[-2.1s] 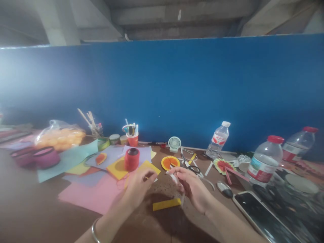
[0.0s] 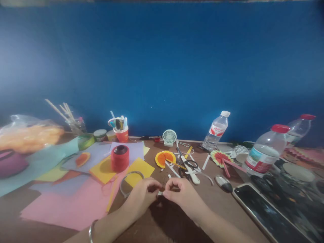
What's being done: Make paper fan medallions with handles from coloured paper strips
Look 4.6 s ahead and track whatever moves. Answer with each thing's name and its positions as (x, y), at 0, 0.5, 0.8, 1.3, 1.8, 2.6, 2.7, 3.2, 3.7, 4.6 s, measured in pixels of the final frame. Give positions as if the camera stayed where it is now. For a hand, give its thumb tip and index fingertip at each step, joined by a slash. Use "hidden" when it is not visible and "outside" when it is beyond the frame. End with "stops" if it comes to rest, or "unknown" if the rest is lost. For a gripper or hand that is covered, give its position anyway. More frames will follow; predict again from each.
left hand: (159, 193)/(162, 193) (162, 194)/(165, 189) (162, 194)/(165, 189) (163, 194)/(165, 189) (163, 193)/(165, 190) (164, 191)/(166, 190) (164, 191)/(165, 190) (164, 190)/(166, 191) (165, 193)/(165, 188) (164, 189)/(163, 186)

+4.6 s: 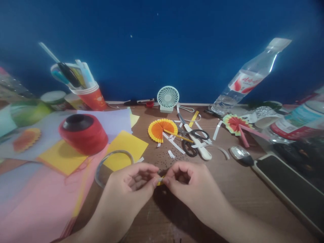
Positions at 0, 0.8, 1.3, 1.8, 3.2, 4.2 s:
yellow paper strip: (160, 182) (161, 178) (161, 180) (161, 179) (162, 177) (153, 179)
white double-sided tape strip: (160, 179) (160, 176) (160, 177) (159, 177) (160, 177) (154, 175)
left hand: (160, 179)/(158, 173) (160, 177)/(156, 169) (160, 180)/(157, 172) (158, 177)/(153, 173) (156, 173)/(153, 166) (157, 176)/(155, 165)
right hand: (169, 180)/(168, 185) (167, 179)/(167, 183) (167, 180)/(169, 185) (166, 179)/(167, 182) (169, 177)/(171, 172) (169, 180)/(170, 174)

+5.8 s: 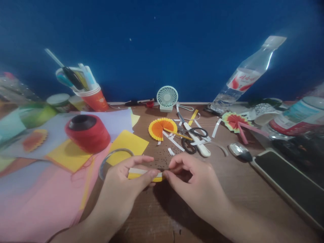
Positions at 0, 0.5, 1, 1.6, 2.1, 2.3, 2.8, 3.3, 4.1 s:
yellow paper strip: (149, 178) (149, 171) (148, 170) (145, 177) (148, 173) (149, 173) (149, 174) (152, 168) (169, 178)
white double-sided tape strip: (148, 173) (150, 166) (149, 166) (145, 171) (150, 168) (150, 168) (149, 170) (153, 163) (152, 168)
left hand: (157, 169)/(151, 160) (149, 160)/(141, 154) (146, 160)/(137, 154) (155, 171)/(146, 160) (149, 163)/(138, 153) (148, 161)/(137, 152) (153, 166)/(142, 154) (140, 155)/(142, 160) (153, 173)/(151, 173)
right hand: (170, 173)/(171, 173) (170, 169)/(172, 171) (170, 166)/(173, 170) (163, 178)/(164, 182) (171, 172)/(172, 178) (174, 170)/(176, 176) (166, 174)/(165, 170) (170, 167)/(169, 167) (164, 176)/(156, 178)

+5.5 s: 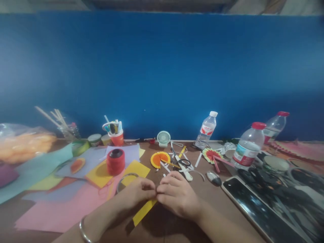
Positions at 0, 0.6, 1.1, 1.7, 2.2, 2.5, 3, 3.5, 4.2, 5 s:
yellow paper strip: (145, 210) (146, 180) (148, 151) hidden hidden hidden (159, 163) (139, 157) (137, 158) (143, 153)
white double-sided tape strip: hidden hidden hidden hidden hidden (164, 159) (168, 165) (147, 154) (149, 149) hidden
black-handled scissors: (180, 162) (176, 159) (183, 148) (175, 152) (176, 158) (189, 145) (185, 149) (164, 163) (165, 165) (167, 170)
left hand: (157, 195)/(156, 196) (157, 172)/(160, 170) (150, 150)/(154, 156) (153, 161)/(155, 166) unknown
right hand: (161, 197)/(158, 200) (185, 168)/(183, 162) (190, 153)/(188, 152) (180, 156)/(183, 144) (177, 158)/(180, 148) (183, 150)/(185, 153) (171, 155)/(174, 155) (167, 173)/(166, 171) (167, 175)/(167, 171) (161, 175)/(166, 174)

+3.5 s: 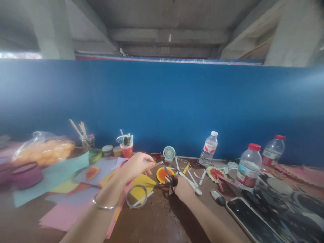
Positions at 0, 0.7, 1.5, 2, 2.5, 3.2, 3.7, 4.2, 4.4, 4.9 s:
yellow paper strip: (151, 166) (150, 167) (155, 163) (161, 166) (161, 166) (160, 166) (161, 166) (162, 165) (159, 161) (167, 159)
white double-sided tape strip: (158, 164) (160, 160) hidden hidden hidden hidden hidden hidden hidden (168, 161)
black-handled scissors: (170, 177) (172, 178) (174, 180) (170, 180) (169, 181) (168, 180) (168, 180) (170, 178) (177, 175) (180, 190)
left hand: (156, 164)/(155, 166) (158, 160)/(157, 162) (159, 161)/(159, 164) (163, 168)/(162, 170) (162, 169)/(162, 172) (162, 168)/(161, 172) (162, 167)/(160, 172) (163, 166)/(162, 171) (161, 159)/(160, 163) (162, 163)/(165, 162)
right hand: (173, 188)/(172, 185) (173, 190)/(172, 185) (169, 185)/(173, 185) (165, 188)/(171, 195) (165, 189)/(171, 195) (165, 188)/(174, 196) (165, 188)/(175, 197) (166, 183)/(173, 193) (171, 182)/(176, 183) (174, 175)/(174, 178)

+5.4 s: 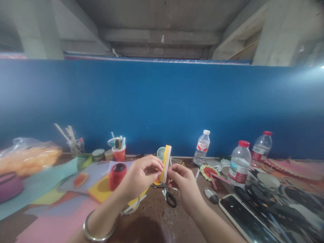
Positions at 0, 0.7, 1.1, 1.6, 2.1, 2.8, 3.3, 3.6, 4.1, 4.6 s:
yellow paper strip: (165, 164) (163, 183) (169, 188) (166, 178) (166, 173) (169, 187) (151, 160) (154, 181) (158, 194) (157, 194)
white double-sided tape strip: (168, 165) (165, 178) (169, 184) hidden hidden hidden (186, 170) hidden hidden hidden
left hand: (158, 173)/(163, 175) (160, 167)/(162, 170) (164, 171)/(165, 175) (161, 168)/(162, 173) (163, 173)/(166, 176) (164, 174)/(165, 177) (143, 155)/(141, 157) (154, 164)/(154, 166) (162, 172)/(161, 175) (161, 170)/(160, 173)
right hand: (167, 170)/(168, 174) (167, 175)/(165, 179) (168, 173)/(166, 178) (170, 173)/(168, 172) (170, 173)/(168, 178) (170, 174)/(169, 178) (192, 163)/(189, 167) (175, 171)/(175, 173) (168, 174)/(162, 171) (168, 180)/(161, 177)

